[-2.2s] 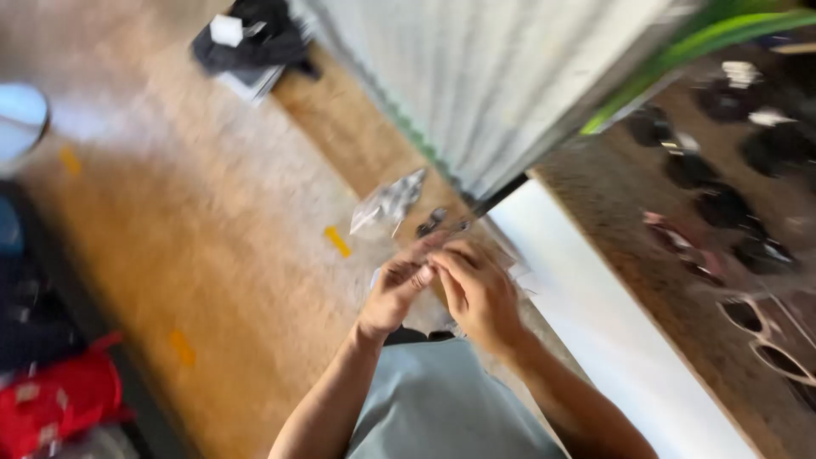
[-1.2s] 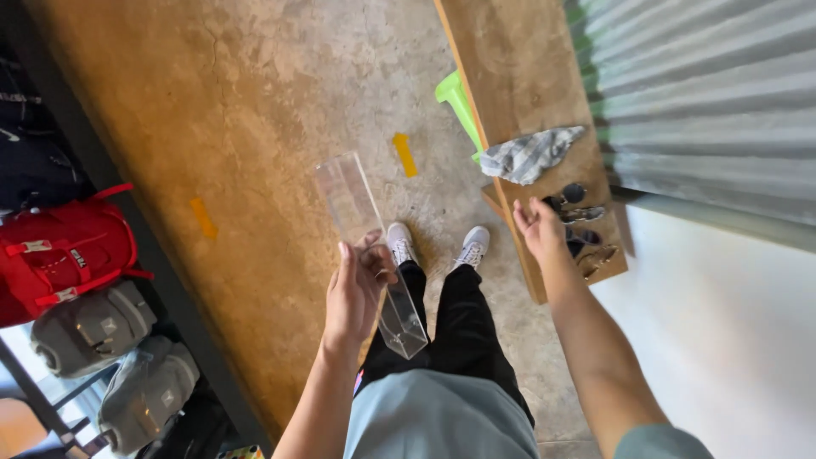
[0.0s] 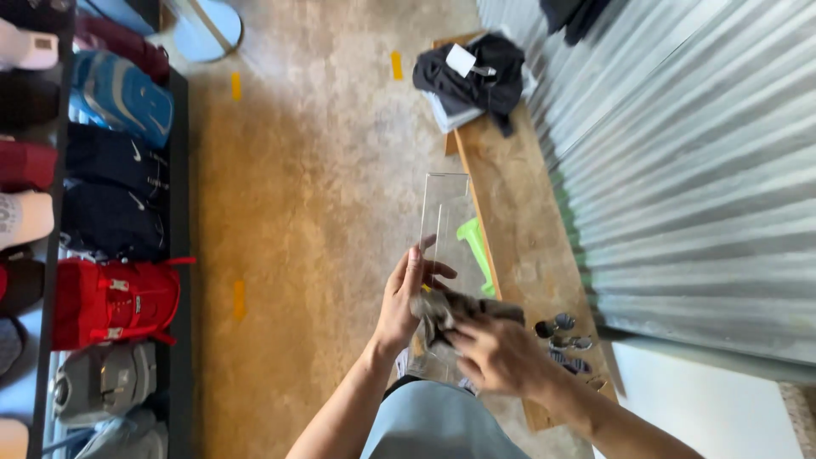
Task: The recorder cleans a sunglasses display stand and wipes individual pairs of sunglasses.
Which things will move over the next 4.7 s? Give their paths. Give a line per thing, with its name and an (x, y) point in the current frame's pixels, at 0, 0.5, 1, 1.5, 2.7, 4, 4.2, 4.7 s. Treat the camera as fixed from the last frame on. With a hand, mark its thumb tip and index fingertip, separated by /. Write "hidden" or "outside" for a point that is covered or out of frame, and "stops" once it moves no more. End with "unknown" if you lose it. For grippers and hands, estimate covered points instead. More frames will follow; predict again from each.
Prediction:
clear acrylic shelf tray: (442, 261) (477, 277) (481, 258) (491, 243) (518, 271) (518, 296) (515, 299) (499, 300)
grey checked cloth: (456, 315) (550, 332) outside outside outside (637, 456) (661, 358) (604, 306)
left hand: (413, 251)/(435, 236) (458, 292)/(470, 255) (445, 249)/(467, 214) (468, 265)/(469, 211) (487, 304)/(490, 242) (456, 325)/(480, 320) (452, 322)/(485, 294) (461, 302)/(494, 251)
right hand: (461, 350)/(446, 330) (530, 260)/(522, 262) (492, 365)/(491, 365) (499, 380)/(479, 364) (540, 325)/(509, 293) (620, 267)/(585, 251) (593, 222)/(569, 214) (554, 223)/(561, 171)

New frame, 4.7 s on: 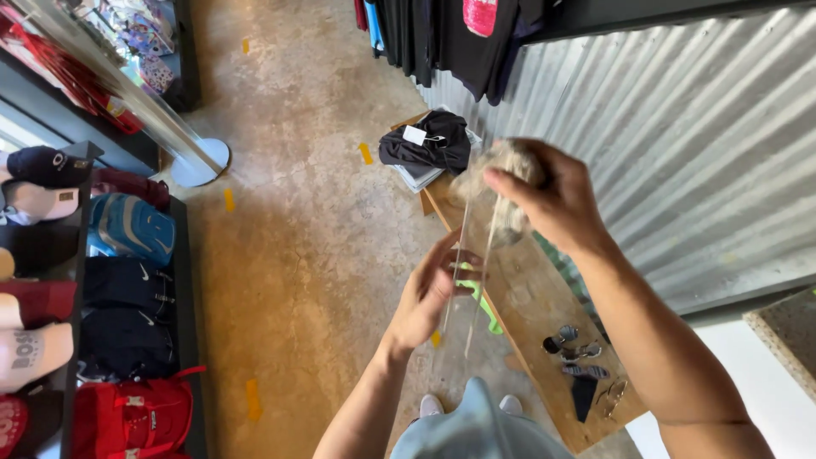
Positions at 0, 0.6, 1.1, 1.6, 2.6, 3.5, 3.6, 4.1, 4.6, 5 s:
clear acrylic shelf tray: (472, 261) (453, 235) (443, 244) (431, 256) (415, 253) (371, 225) (390, 220) (466, 282) (428, 265) (415, 261)
grey checked cloth: (500, 185) (467, 326) (458, 336) (456, 328) (434, 261) (455, 334) (505, 296) (528, 228) (529, 246) (503, 347)
left hand: (438, 263)/(462, 229) (420, 268)/(441, 232) (401, 284)/(428, 238) (402, 272)/(428, 248) (401, 241)/(429, 234) (355, 233)/(378, 214) (385, 243)/(406, 228) (460, 319)/(450, 279) (431, 312)/(418, 281) (431, 263)/(429, 265)
right hand: (490, 183)/(490, 152) (448, 355)/(441, 333) (437, 359)/(436, 338) (443, 377)/(443, 343) (433, 288)/(427, 269) (462, 333)/(462, 323) (523, 289)/(515, 280) (518, 269)/(521, 246) (515, 246)/(515, 233) (474, 371)/(515, 300)

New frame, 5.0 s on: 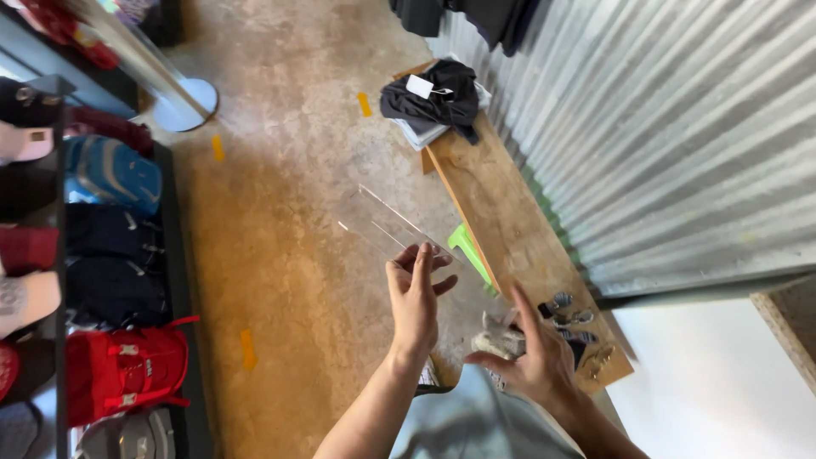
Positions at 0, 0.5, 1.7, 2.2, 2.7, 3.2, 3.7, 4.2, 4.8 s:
clear acrylic shelf tray: (408, 245) (587, 289) outside outside outside outside outside outside outside
grey checked cloth: (500, 338) (631, 414) outside outside outside outside outside outside outside
left hand: (425, 249)/(423, 248) (569, 305)/(579, 296) outside outside outside outside outside outside outside
right hand: (469, 361)/(515, 289) (624, 403)/(688, 386) outside outside outside outside outside outside outside

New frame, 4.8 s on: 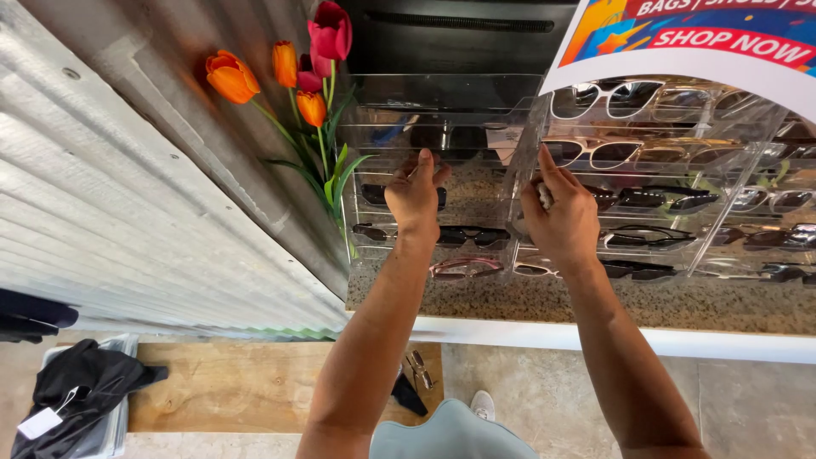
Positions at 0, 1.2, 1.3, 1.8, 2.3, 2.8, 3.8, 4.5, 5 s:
grey checked cloth: (538, 204) (520, 223) (519, 224) (519, 223) (517, 223) (517, 223) (515, 223) (519, 220) (521, 220)
right hand: (528, 184)/(542, 148) (524, 191)/(531, 169) stops

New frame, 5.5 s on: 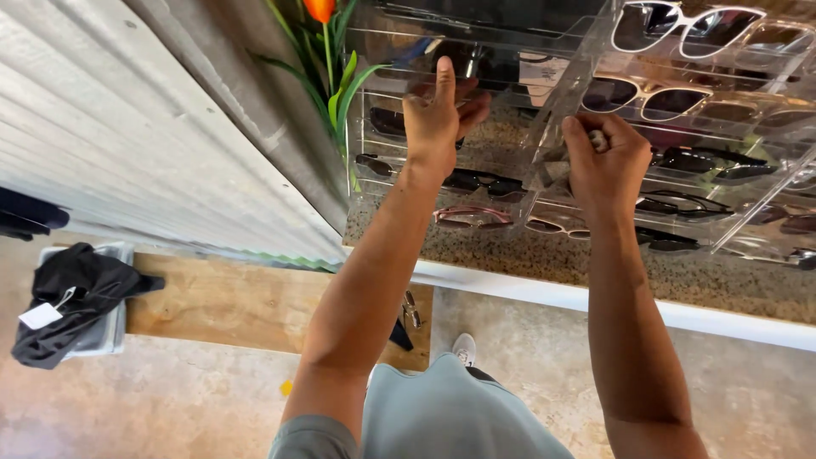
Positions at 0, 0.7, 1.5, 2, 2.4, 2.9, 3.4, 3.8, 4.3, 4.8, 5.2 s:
clear acrylic shelf tray: (459, 96) (455, 86) (452, 88) (412, 90) (463, 87) (452, 89) (450, 88) (450, 86) stops
grey checked cloth: (561, 168) (549, 162) (546, 160) (454, 129) (405, 104) (388, 104) (384, 108) (389, 109) (362, 65) (362, 72) (363, 82)
left hand: (446, 63)/(463, 80) (450, 54)/(465, 69) (446, 55)/(450, 69) (436, 67)/(412, 82) (450, 87)/(429, 77) (433, 95)/(420, 88) (430, 113)/(433, 113) (374, 111)/(386, 117) (340, 107)/(310, 74) (331, 102)/(321, 88) (322, 96)/(323, 97)
right hand: (570, 122)/(572, 120) (575, 115)/(576, 112) (570, 113)/(569, 109) (442, 69)/(437, 58) (360, 61)/(367, 43) (351, 64)/(355, 60) (352, 69)/(347, 61) (354, 73)/(346, 63) (358, 66)/(351, 70) (351, 72)/(346, 70) (353, 81)/(348, 76)

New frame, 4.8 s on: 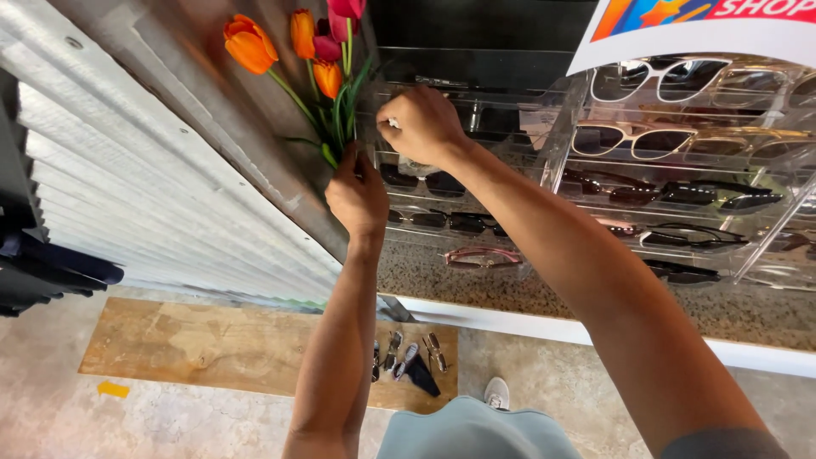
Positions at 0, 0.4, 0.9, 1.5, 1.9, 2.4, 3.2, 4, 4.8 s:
grey checked cloth: (394, 125) (395, 134) (462, 210) (489, 292) (399, 357) (365, 395) (320, 457) outside outside
white-framed square sunglasses: (422, 180) (422, 180) (422, 180) (422, 180) (422, 180) (429, 184) (205, 428) (303, 340) (327, 335)
left hand: (365, 152)/(356, 140) (357, 147)/(358, 147) (368, 161)/(360, 142) (474, 306)/(464, 268) (399, 353)/(407, 344) (363, 388)/(374, 376) (313, 453)/(318, 445) outside outside
right hand: (384, 126)/(380, 123) (385, 133)/(381, 129) (431, 180)/(431, 164) (516, 264)/(498, 265) (497, 194)/(499, 183) (482, 174)/(486, 162) (372, 378)/(364, 370) (339, 336)/(343, 336) (355, 327)/(357, 327)

